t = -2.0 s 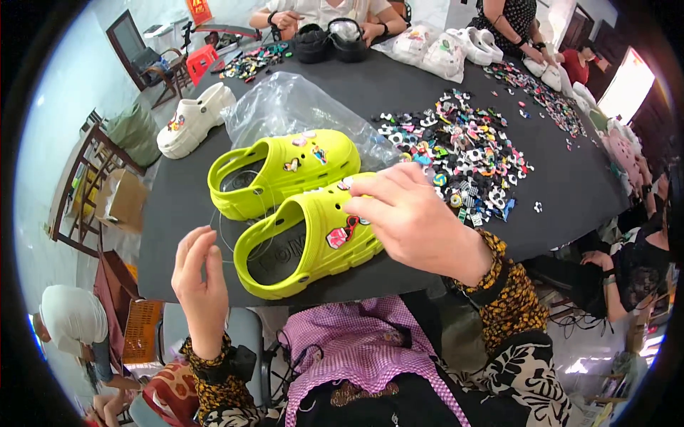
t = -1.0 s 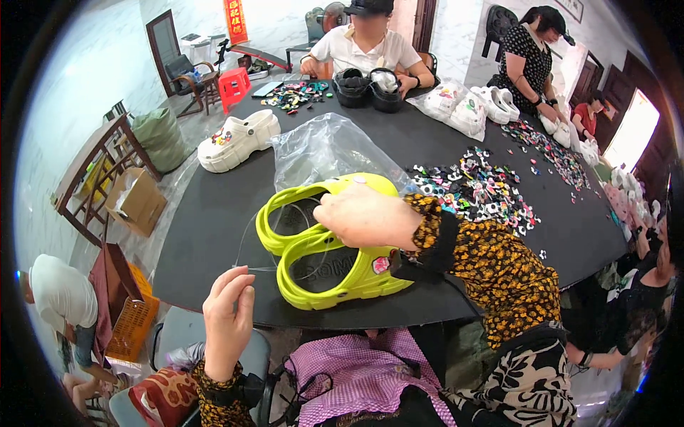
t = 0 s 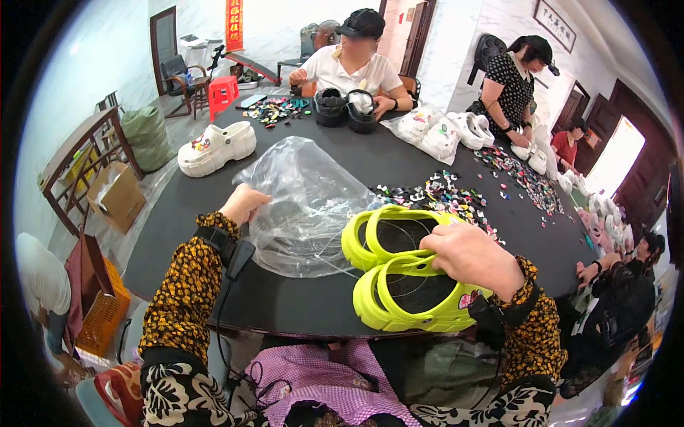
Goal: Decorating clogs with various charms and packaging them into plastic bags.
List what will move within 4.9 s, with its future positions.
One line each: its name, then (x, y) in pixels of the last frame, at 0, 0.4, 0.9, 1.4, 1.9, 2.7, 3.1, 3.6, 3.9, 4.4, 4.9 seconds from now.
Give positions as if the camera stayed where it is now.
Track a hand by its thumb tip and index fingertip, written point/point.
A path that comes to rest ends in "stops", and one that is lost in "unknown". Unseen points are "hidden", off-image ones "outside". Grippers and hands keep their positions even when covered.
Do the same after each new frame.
pair of lime green clogs: (417, 269) (386, 257) (443, 254) (443, 254) (443, 254) (443, 254) (443, 254) (443, 254) (443, 254) (386, 249) (383, 250)
clear plastic bag: (305, 208) (258, 152) (355, 141) (337, 218) (323, 211) (323, 222) (323, 202) (330, 229) (277, 246) (355, 277) (387, 278)
left hand: (268, 200)/(262, 204) (202, 126)/(205, 124) (246, 188)/(260, 181) (317, 254)/(343, 215) (304, 235)/(303, 198) (299, 283)/(307, 271) (309, 249)/(329, 226) (299, 261)/(343, 258) (255, 244)/(258, 220) (333, 280)/(351, 273) (376, 308)/(394, 292)
right hand: (436, 260)/(437, 252) (399, 241)/(396, 237) (331, 213)/(331, 161) (375, 199)/(361, 177) (324, 229)/(316, 206) (339, 265)/(334, 217) (360, 194)/(352, 185) (353, 226)/(338, 209) (404, 267)/(405, 240) (419, 281)/(422, 265) (422, 287)/(424, 268)

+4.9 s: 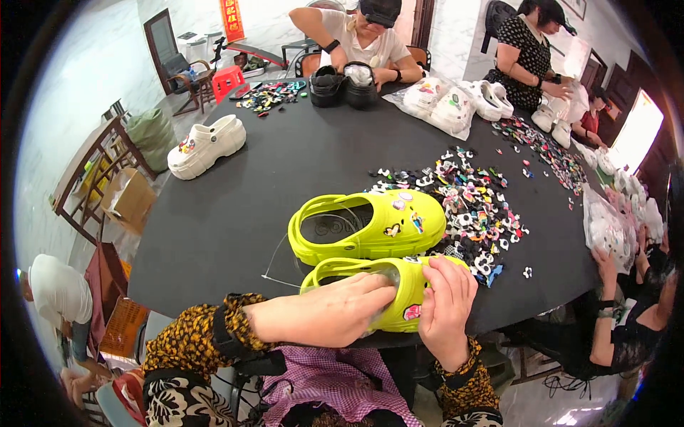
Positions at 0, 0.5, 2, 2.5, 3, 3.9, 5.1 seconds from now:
pair of lime green clogs: (374, 251) (373, 248) (365, 258) (359, 250) (366, 251) (565, 202) hidden
clear plastic bag: (387, 280) (382, 298) (354, 282) (354, 282) (364, 274) hidden hidden
left hand: (369, 317)/(391, 299) (365, 314)/(391, 281) (246, 183)/(258, 188) (239, 192)/(250, 200) (244, 194)/(253, 203) (247, 197)/(255, 205) unknown
right hand: (427, 290)/(429, 268) (427, 292)/(427, 269) (389, 271)/(399, 255) (375, 247)/(375, 236) (390, 244)/(400, 239) (563, 223)/(565, 219) (537, 299)/(543, 290)

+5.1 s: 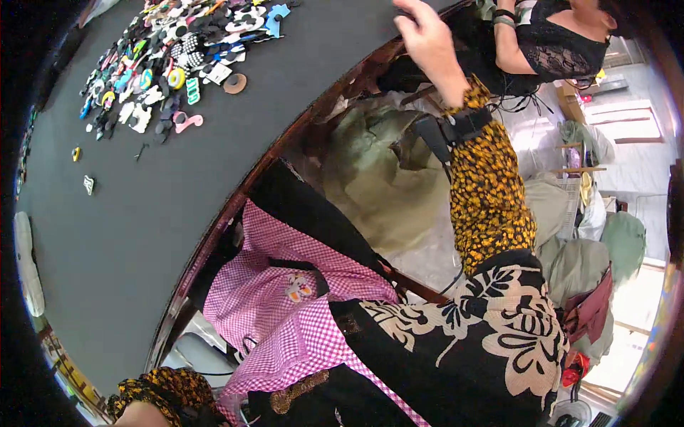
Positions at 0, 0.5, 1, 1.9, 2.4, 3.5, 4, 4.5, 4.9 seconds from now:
green woven sack: (385, 176) (385, 176) (398, 170) (387, 184) (384, 164) (386, 152) (379, 155) (376, 156) (376, 161)
pair of pink clogs: hidden hidden hidden (389, 176) (389, 176) (389, 176) (385, 180) (381, 184) (378, 187)
right hand: (405, 19)/(406, 6) (417, 144)/(415, 139) (381, 205)/(388, 194) (409, 252)/(411, 255) (364, 215)/(365, 206) (325, 173)/(326, 172) (343, 168)/(345, 162) (343, 192)/(342, 188) (376, 216)/(376, 214)

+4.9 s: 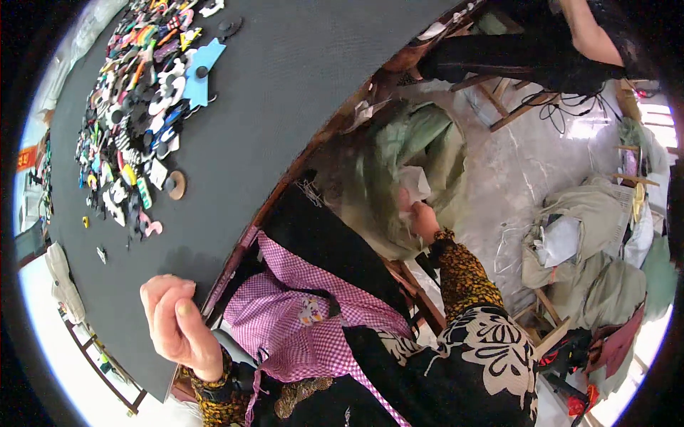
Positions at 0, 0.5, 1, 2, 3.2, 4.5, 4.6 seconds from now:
bagged pair of white clogs: hidden (444, 187) (483, 158) (560, 175) (65, 344) (128, 303) (126, 303)
pair of pink clogs: (406, 197) (440, 164) (526, 114) hidden hidden (81, 214) (81, 209)
frosted plastic shoe bag: (414, 184) (448, 141) (530, 100) hidden hidden (68, 227) (68, 220)
left hand: (182, 297)/(186, 289) (198, 275)/(201, 275) (208, 269)/(207, 272) (307, 281)/(300, 253) (95, 372)/(88, 345) (116, 350)/(113, 347) (117, 352)/(114, 350)
right hand: (411, 215)/(411, 212) (455, 176)/(451, 169) (534, 158)/(532, 149) unknown

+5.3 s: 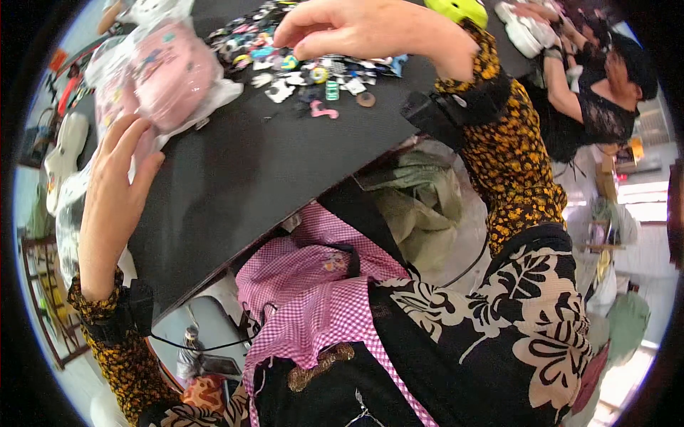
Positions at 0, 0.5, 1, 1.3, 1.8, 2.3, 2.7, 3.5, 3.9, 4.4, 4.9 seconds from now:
bagged pair of white clogs: (73, 219) (73, 219) (73, 219) (73, 219) (73, 219) (67, 279) (72, 268) (73, 252) stops
pair of pink clogs: (155, 83) (147, 78) (129, 131) (145, 149) (149, 156) (160, 134) (193, 6) (193, 42) (193, 24) outside (220, 21)
frosted plastic shoe bag: (158, 83) (146, 80) (153, 116) (179, 127) (192, 129) (200, 113) (242, 10) (243, 47) (202, 59) (133, 116) (122, 89)
left hand: (148, 154)/(142, 120) (132, 126)/(124, 109) (130, 232)/(132, 219) (138, 274)/(138, 271) (141, 271)/(135, 263) (140, 257)/(116, 234) (139, 256)/(113, 226) (81, 134)/(101, 123) (57, 122)/(67, 113) (32, 169)/(38, 165) (77, 149)/(90, 122)
right hand: (298, 50)/(284, 43) (443, 87)/(427, 76) (405, 55)/(385, 43) outside (206, 70)/(181, 70) (178, 40)/(169, 45) unknown

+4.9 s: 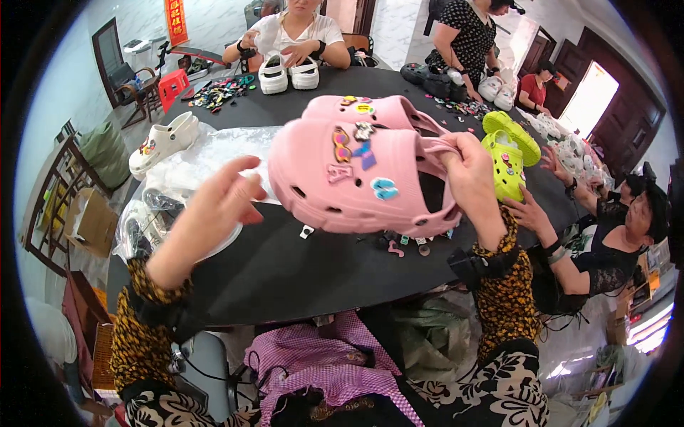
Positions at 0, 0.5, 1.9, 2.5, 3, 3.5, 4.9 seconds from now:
pair of pink clogs: (369, 165) (305, 213) (295, 201) (314, 204) (300, 205) stops
small dark shoe charm: hidden hidden hidden hidden (389, 235) (384, 239) (370, 208)
left hand: (254, 179)/(257, 164) (235, 178)/(235, 172) (260, 190)/(262, 187) (288, 236)/(287, 208) (306, 229)/(294, 227) (304, 227)/(296, 225) (322, 246)/(319, 236)
right hand: (441, 149)/(438, 146) (327, 254)/(321, 224) (409, 245)/(402, 236) (420, 228)/(418, 217) (410, 253)/(411, 241) (384, 247)/(384, 235) (373, 201)/(372, 195)

